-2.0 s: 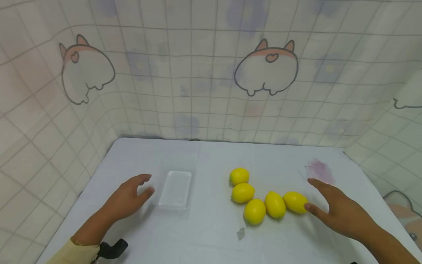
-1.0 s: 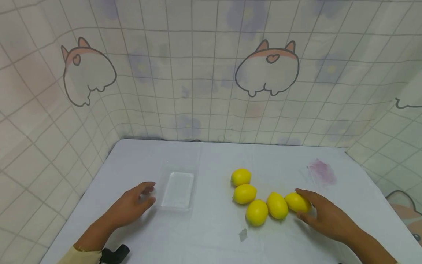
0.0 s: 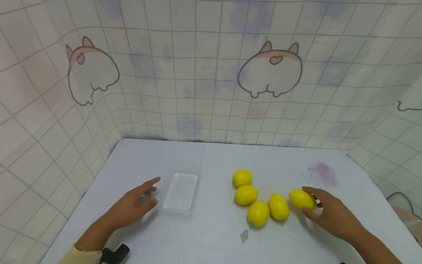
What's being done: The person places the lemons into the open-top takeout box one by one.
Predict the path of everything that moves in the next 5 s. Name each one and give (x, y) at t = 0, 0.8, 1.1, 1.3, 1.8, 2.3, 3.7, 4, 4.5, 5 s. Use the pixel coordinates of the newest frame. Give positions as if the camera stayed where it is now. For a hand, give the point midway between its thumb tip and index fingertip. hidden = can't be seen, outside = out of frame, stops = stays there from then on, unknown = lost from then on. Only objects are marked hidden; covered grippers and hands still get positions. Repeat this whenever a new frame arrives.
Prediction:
yellow lemon: (302, 199) (299, 194) (294, 189) (290, 187) (283, 185) (273, 183) (244, 182) (238, 182) (231, 182) (221, 183)
right hand: (297, 198) (294, 192) (290, 187) (286, 185) (280, 183) (270, 181) (243, 180) (237, 180) (230, 180) (221, 181)

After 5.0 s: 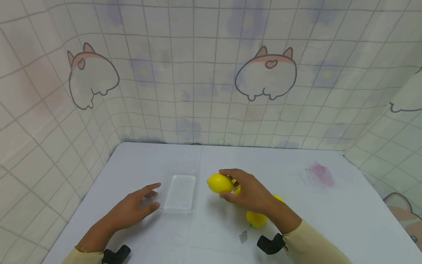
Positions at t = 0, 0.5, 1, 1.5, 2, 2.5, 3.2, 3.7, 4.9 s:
yellow lemon: (220, 183) (212, 185) (204, 187) (197, 190) (192, 194) (180, 178) stops
right hand: (219, 182) (212, 183) (203, 185) (197, 187) (193, 190) (195, 191) (215, 187) (230, 185) (255, 187)

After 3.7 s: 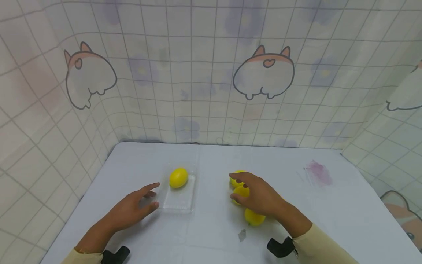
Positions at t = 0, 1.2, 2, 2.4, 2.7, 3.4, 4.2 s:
right hand: (229, 184) (253, 186) (266, 191) (269, 194) (269, 197) (268, 202) (268, 194)

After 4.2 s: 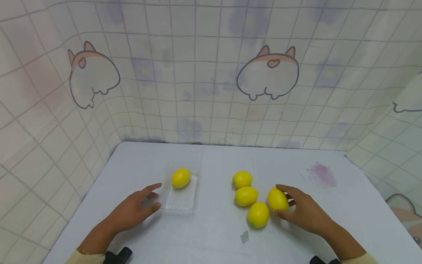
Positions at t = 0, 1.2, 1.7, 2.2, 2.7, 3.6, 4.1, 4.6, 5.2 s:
yellow lemon: (278, 201) (263, 191) (254, 188) (246, 187) (239, 185) (221, 186) (213, 189) (206, 191) (197, 193)
right hand: (272, 196) (258, 187) (249, 184) (241, 183) (234, 182) (218, 184) (209, 186) (202, 187) (194, 189)

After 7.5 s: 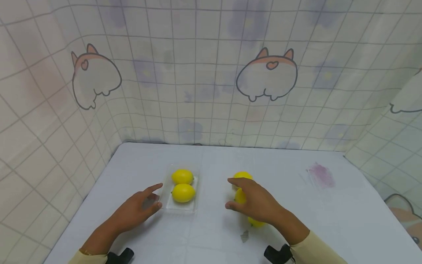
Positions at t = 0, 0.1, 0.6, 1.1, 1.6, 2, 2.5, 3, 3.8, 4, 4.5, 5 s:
yellow lemon: (256, 221) (256, 221) (256, 221) (256, 221) (256, 221) (256, 221) (256, 213) (255, 211) (248, 203) (244, 201) (233, 198) (222, 197)
right hand: (226, 190) (228, 191) (238, 193) (248, 196) (254, 203) (254, 208) (254, 210) (254, 208) (247, 200) (244, 198) (233, 195) (221, 194)

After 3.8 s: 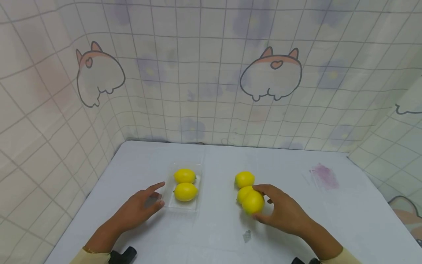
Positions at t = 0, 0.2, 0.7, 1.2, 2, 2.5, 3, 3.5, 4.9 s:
yellow lemon: (253, 202) (248, 200) (237, 198) (225, 196) (209, 195) (199, 196) (192, 197) (186, 198) (186, 198)
right hand: (250, 200) (246, 198) (235, 194) (223, 193) (207, 192) (198, 192) (194, 193) (201, 193) (230, 188)

